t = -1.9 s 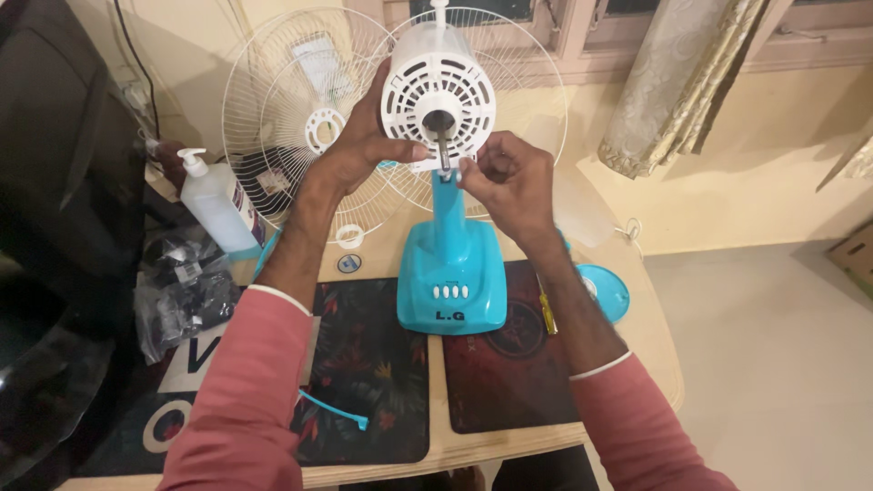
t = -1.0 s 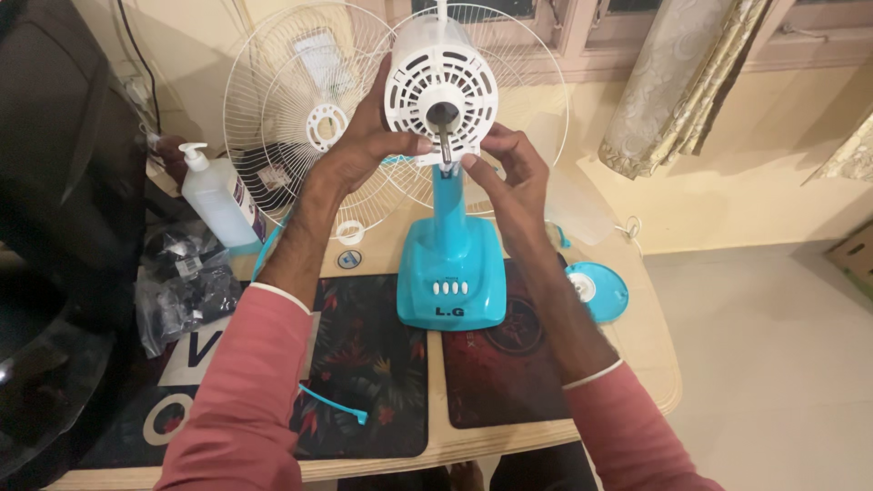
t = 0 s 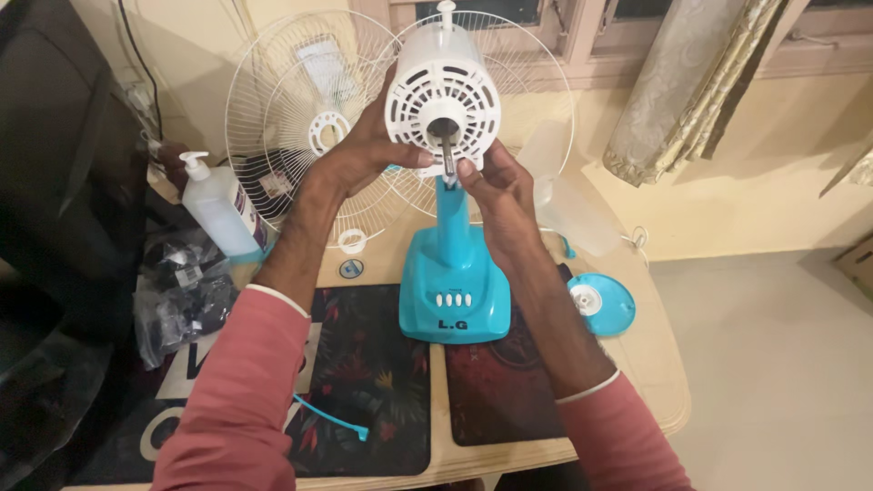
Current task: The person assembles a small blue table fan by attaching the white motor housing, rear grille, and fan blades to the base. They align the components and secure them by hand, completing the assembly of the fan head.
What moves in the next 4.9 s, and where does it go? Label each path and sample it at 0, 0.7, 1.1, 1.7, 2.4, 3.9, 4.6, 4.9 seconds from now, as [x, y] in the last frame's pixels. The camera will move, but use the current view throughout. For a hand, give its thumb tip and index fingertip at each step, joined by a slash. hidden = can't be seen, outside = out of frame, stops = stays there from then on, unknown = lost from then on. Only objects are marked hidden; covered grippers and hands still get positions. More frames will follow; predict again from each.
left hand: [424, 164]/[419, 67] [423, 175]/[420, 121] [419, 171]/[414, 168] [421, 131]/[393, 55] [451, 212]/[435, 168] [345, 252]/[351, 236] [356, 256]/[352, 233] [357, 261]/[350, 238]
right hand: [458, 161]/[462, 125] [468, 190]/[475, 136] [472, 171]/[485, 125] [489, 114]/[492, 65] [475, 231]/[476, 173] [462, 267]/[469, 218] [482, 247]/[475, 227] [550, 181]/[570, 166]

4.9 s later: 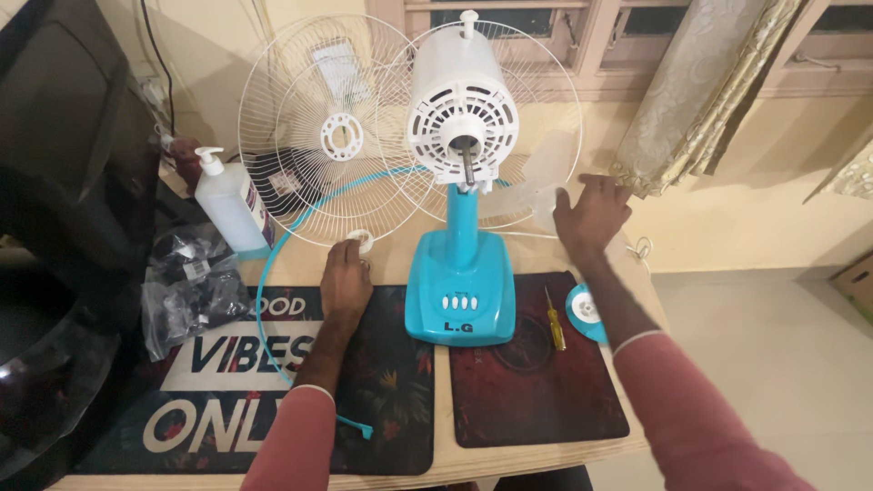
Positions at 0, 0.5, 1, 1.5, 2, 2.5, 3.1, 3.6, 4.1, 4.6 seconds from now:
translucent three-blade fan propeller: [543, 200] [546, 196] [553, 193] [547, 187] [548, 177] [558, 154] [557, 137] [567, 159] [584, 169] [585, 171]
left hand: [365, 264]/[359, 240] [367, 261]/[361, 238] [365, 262]/[359, 238] [363, 261]/[359, 238] [362, 261]/[356, 239] [360, 260]/[354, 238] [352, 261]/[353, 259] [371, 263]/[365, 253] [374, 266]/[363, 246] [373, 269]/[367, 260]
right hand: [561, 191]/[582, 177] [573, 203]/[580, 191] [583, 197]/[584, 187] [583, 194]/[585, 182] [582, 185]/[581, 168] [596, 150]/[595, 139] [597, 155]/[602, 141] [603, 196]/[607, 181] [614, 208]/[620, 194] [613, 212]/[620, 197]

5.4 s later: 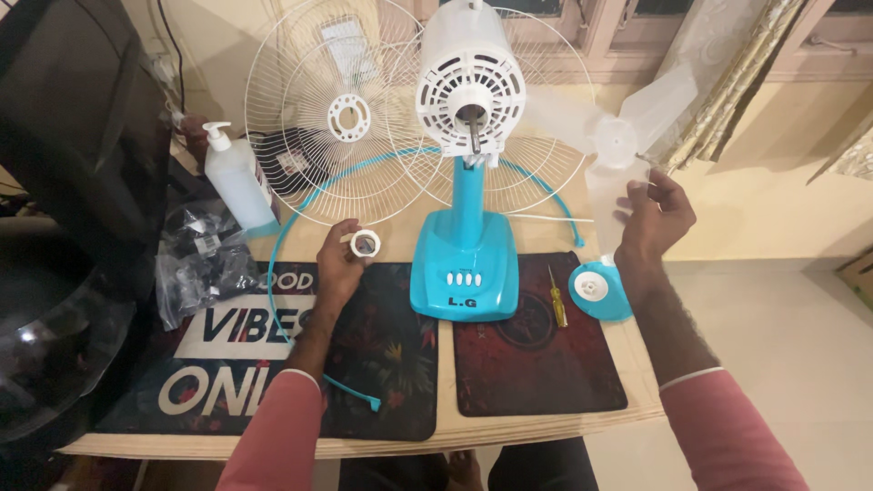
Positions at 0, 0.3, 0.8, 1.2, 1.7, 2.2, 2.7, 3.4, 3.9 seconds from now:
translucent three-blade fan propeller: [615, 140] [619, 128] [613, 142] [612, 148] [595, 157] [591, 158] stops
white plastic lock nut ring: [364, 244] [357, 249] [358, 247] [360, 249] [359, 248] [449, 190] [470, 132] [476, 117] [478, 111]
left hand: [371, 259]/[357, 223] [363, 262]/[354, 227] [357, 243]/[348, 229] [359, 247]/[349, 228] [356, 244]/[352, 229] [434, 205]/[425, 173] [458, 155]/[436, 120] [456, 124]/[456, 101] [466, 120]/[471, 75]
right hand: [634, 184]/[648, 171] [631, 178]/[649, 164] [630, 187]/[643, 174] [629, 191]/[642, 179] [620, 192]/[629, 185] [612, 195]/[622, 186] [617, 200]/[625, 192] stops

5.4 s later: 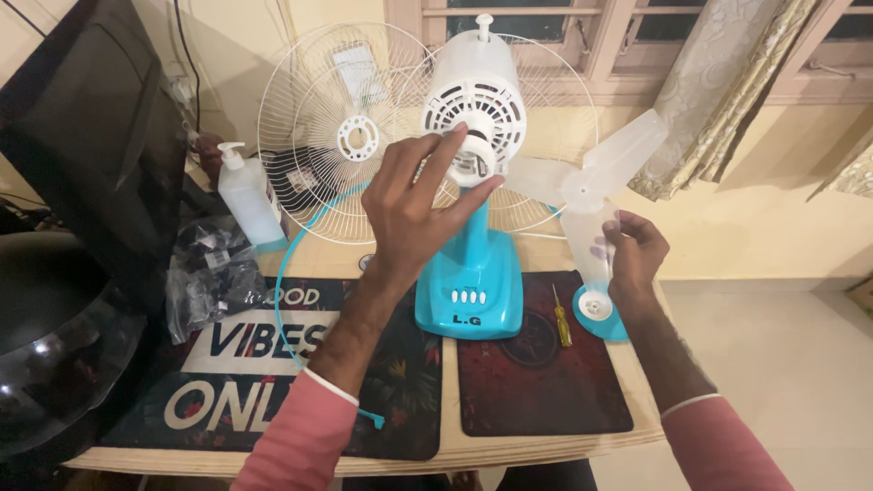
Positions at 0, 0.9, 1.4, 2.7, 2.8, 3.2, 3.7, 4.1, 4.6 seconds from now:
translucent three-blade fan propeller: [584, 190] [591, 189] [607, 166] [529, 197] [532, 207] stops
white plastic lock nut ring: [471, 160] [475, 151] [463, 167] [472, 140] stops
left hand: [495, 176]/[462, 127] [497, 168]/[465, 118] [490, 179]/[451, 136] [494, 159]/[462, 110] [496, 159]/[462, 109] [497, 156]/[456, 113] [494, 159]/[450, 97] [471, 172]/[461, 105] [488, 168]/[459, 111]
right hand: [608, 225]/[615, 217] [616, 226]/[622, 218] [615, 208]/[620, 189] [542, 212]/[559, 193] [533, 186]/[547, 160] [501, 26]/[451, 51] [494, 32]/[460, 52] stops

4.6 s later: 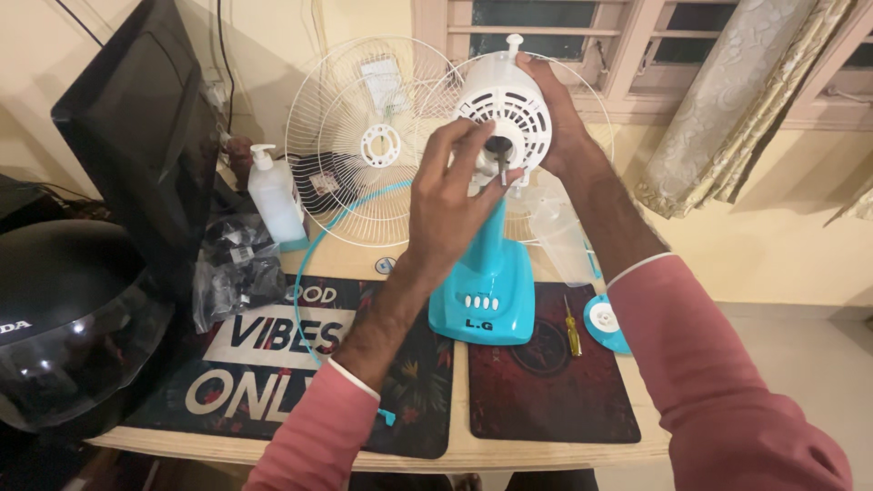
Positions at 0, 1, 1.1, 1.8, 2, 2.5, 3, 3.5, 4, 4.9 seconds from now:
left hand: [516, 176]/[491, 121] [508, 184]/[515, 118] [529, 182]/[494, 109] [518, 176]/[488, 116] [504, 187]/[508, 126] [507, 183]/[508, 128] [503, 182]/[503, 127] [515, 178]/[506, 123] [516, 176]/[496, 126] [535, 176]/[486, 122]

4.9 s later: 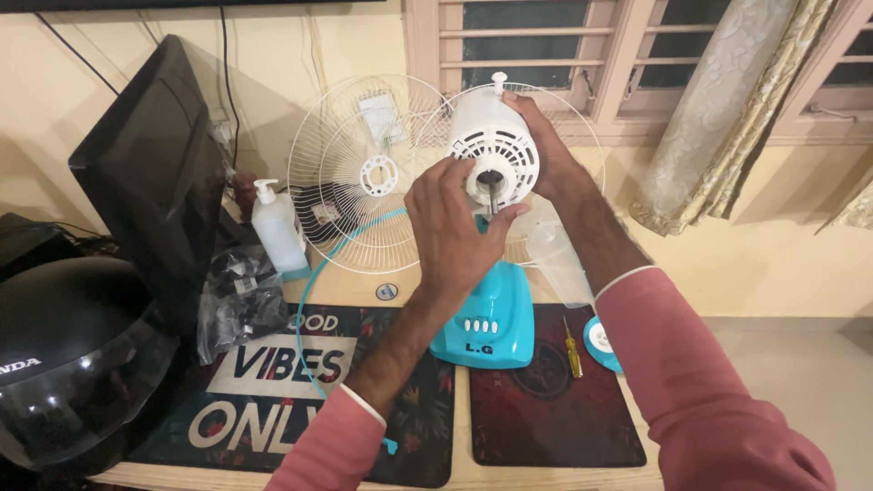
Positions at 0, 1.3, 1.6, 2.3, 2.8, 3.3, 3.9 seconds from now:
left hand: [520, 205]/[471, 158] [511, 203]/[476, 163] [496, 216]/[491, 161] [493, 212]/[482, 161] [507, 202]/[471, 162] [520, 213]/[488, 158] [496, 207]/[489, 157]

